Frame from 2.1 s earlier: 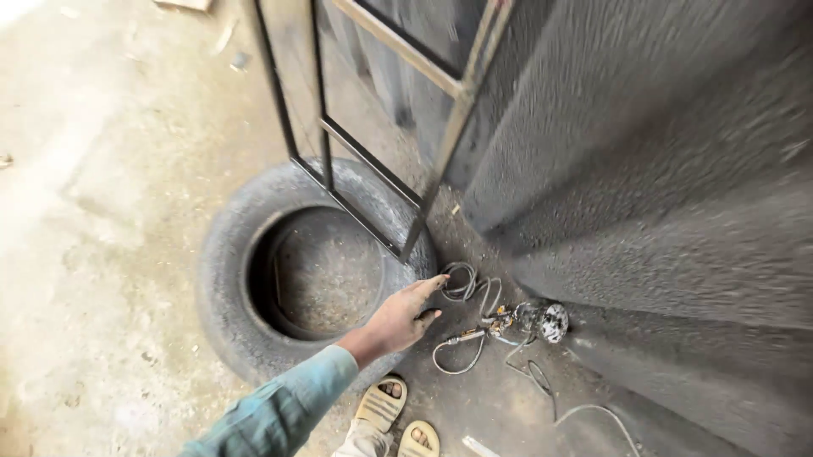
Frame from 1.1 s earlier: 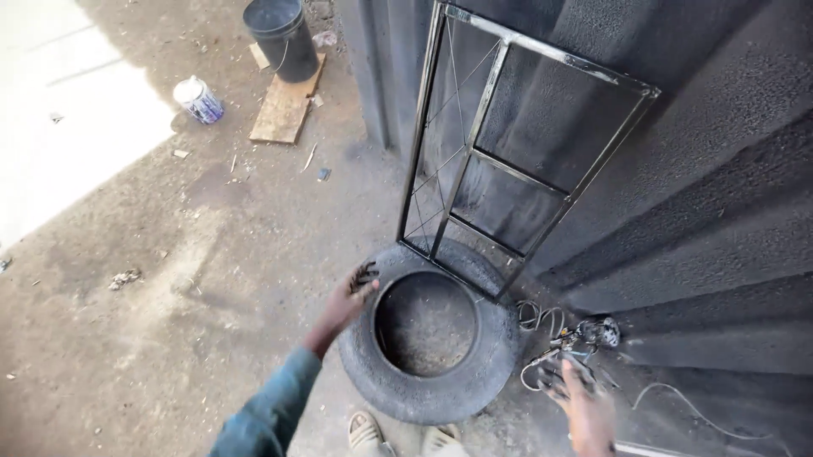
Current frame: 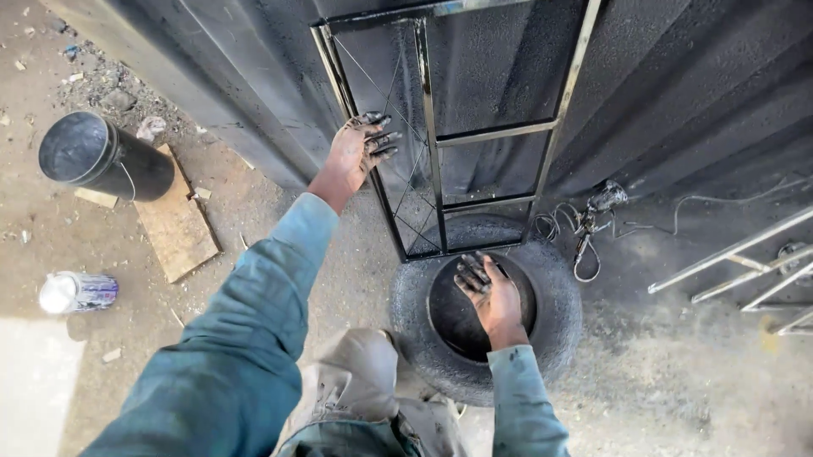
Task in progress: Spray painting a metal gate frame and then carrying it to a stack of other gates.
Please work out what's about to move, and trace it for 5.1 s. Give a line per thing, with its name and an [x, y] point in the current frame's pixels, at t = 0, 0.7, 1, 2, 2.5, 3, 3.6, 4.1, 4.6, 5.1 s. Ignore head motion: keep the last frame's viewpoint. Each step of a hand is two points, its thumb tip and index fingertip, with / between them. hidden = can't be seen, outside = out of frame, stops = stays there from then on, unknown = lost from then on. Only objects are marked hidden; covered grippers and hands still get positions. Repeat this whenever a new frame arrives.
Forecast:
left hand: [380, 126]/[380, 115] [396, 118]/[391, 108] [396, 116]/[392, 106] [398, 120]/[394, 106] [399, 122]/[400, 105] [402, 121]/[400, 106] [395, 106]/[400, 89] [402, 126]/[405, 112] [403, 115]/[402, 103] [401, 115]/[404, 101]
right hand: [485, 257]/[478, 254] [423, 176]/[428, 175] [409, 162]/[418, 156] [417, 141]/[421, 141] [403, 145]/[416, 139] [411, 148]/[424, 142] [466, 64]/[468, 58] [468, 83]/[467, 81] [422, 191]/[421, 193] [516, 109]/[512, 110]

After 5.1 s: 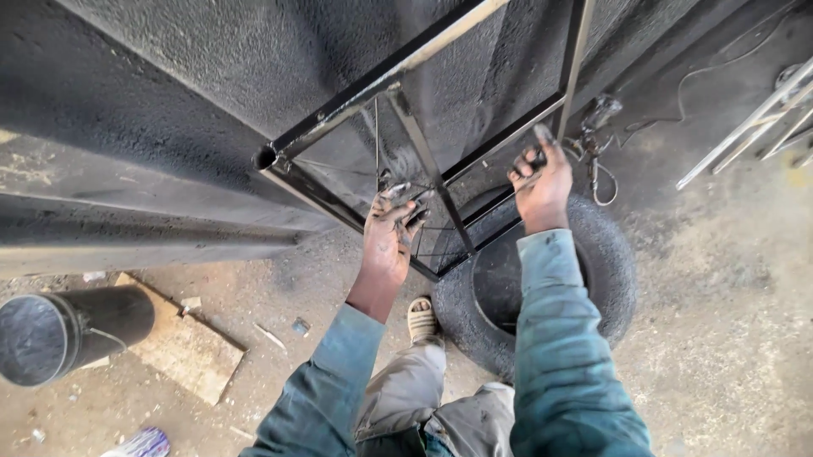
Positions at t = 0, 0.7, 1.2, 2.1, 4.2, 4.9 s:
black painted metal gate frame: [457, 168] [461, 164] [471, 178] outside outside outside
left hand: [410, 204]/[404, 186] [409, 208]/[397, 195] [420, 231]/[408, 207] outside outside outside
right hand: [542, 136]/[534, 136] outside outside unknown

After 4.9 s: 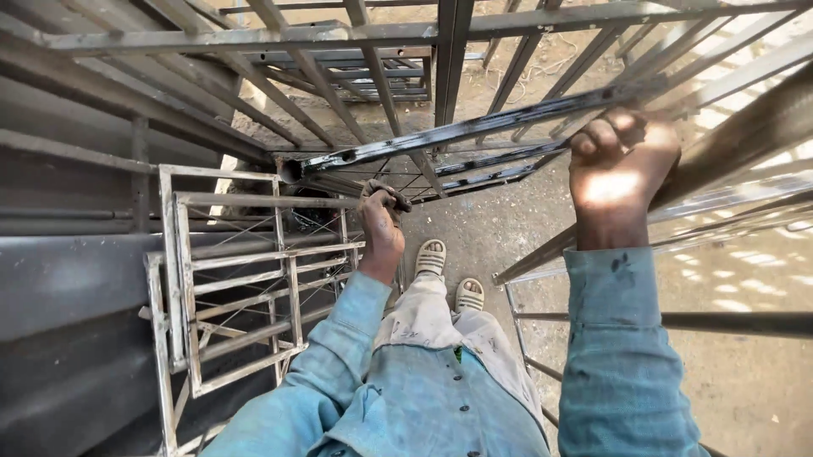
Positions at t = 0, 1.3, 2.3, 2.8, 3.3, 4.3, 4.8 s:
black painted metal gate frame: [457, 165] [468, 154] [464, 163] [479, 159] [478, 168] [486, 155] [469, 144]
left hand: [394, 200]/[389, 199] [398, 169]/[394, 158] [400, 170]/[398, 163] unknown
right hand: [655, 113]/[641, 124] [621, 122]/[615, 132] [616, 138]/[604, 145] [601, 150]/[598, 154] [603, 163]/[606, 164] [601, 140]/[599, 146] [581, 108]/[582, 112]

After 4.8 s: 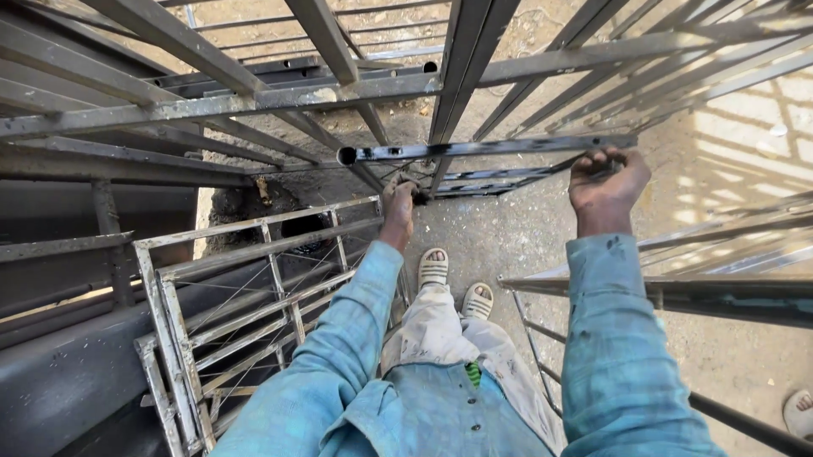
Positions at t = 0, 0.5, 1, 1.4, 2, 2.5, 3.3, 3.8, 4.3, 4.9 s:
black painted metal gate frame: [476, 171] [475, 163] [474, 157] [473, 154] [451, 174] [451, 174] [451, 174] [451, 174] [451, 174] hidden
unpainted metal gate frame: [280, 317] [280, 317] [280, 317] [280, 317] [280, 317] [301, 375] [292, 375] [413, 361] outside outside
left hand: [424, 182]/[410, 171] [410, 179]/[408, 175] [408, 173]/[404, 168] [405, 164]/[405, 159] [414, 252]/[394, 246] [245, 447]/[240, 448] outside outside/[433, 456] outside outside
right hand: [617, 151]/[617, 155] [611, 142]/[608, 141] [570, 219]/[564, 207] [567, 246]/[564, 233] [543, 254]/[536, 243] [472, 283]/[458, 279] [467, 325]/[453, 319] [390, 378]/[393, 369] outside outside

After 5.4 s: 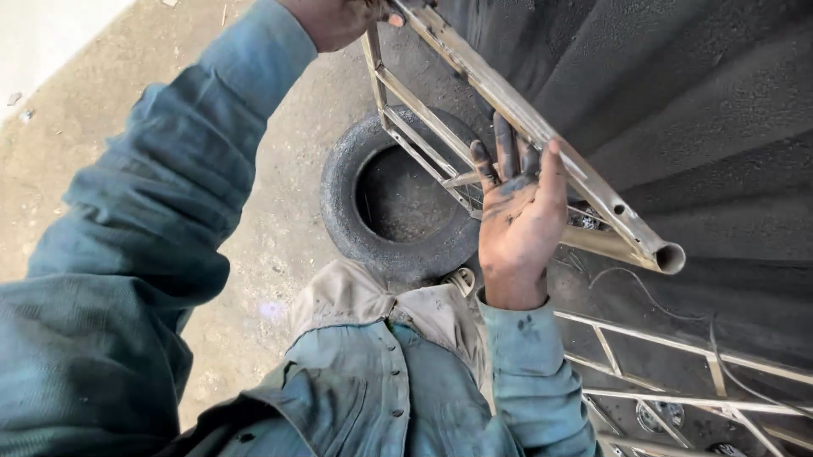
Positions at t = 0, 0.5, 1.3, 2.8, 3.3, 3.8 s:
unpainted metal gate frame: [476, 152] [445, 95] [482, 55] [492, 101] stops
paint spray gun with hose: [584, 221] [584, 221] [584, 221] [578, 219] [569, 222] [578, 276]
right hand: [554, 149]/[539, 124] [468, 20]/[461, 5] [519, 319]/[515, 313] [545, 226]/[549, 231] [544, 225]/[537, 229] [554, 263]/[549, 269]

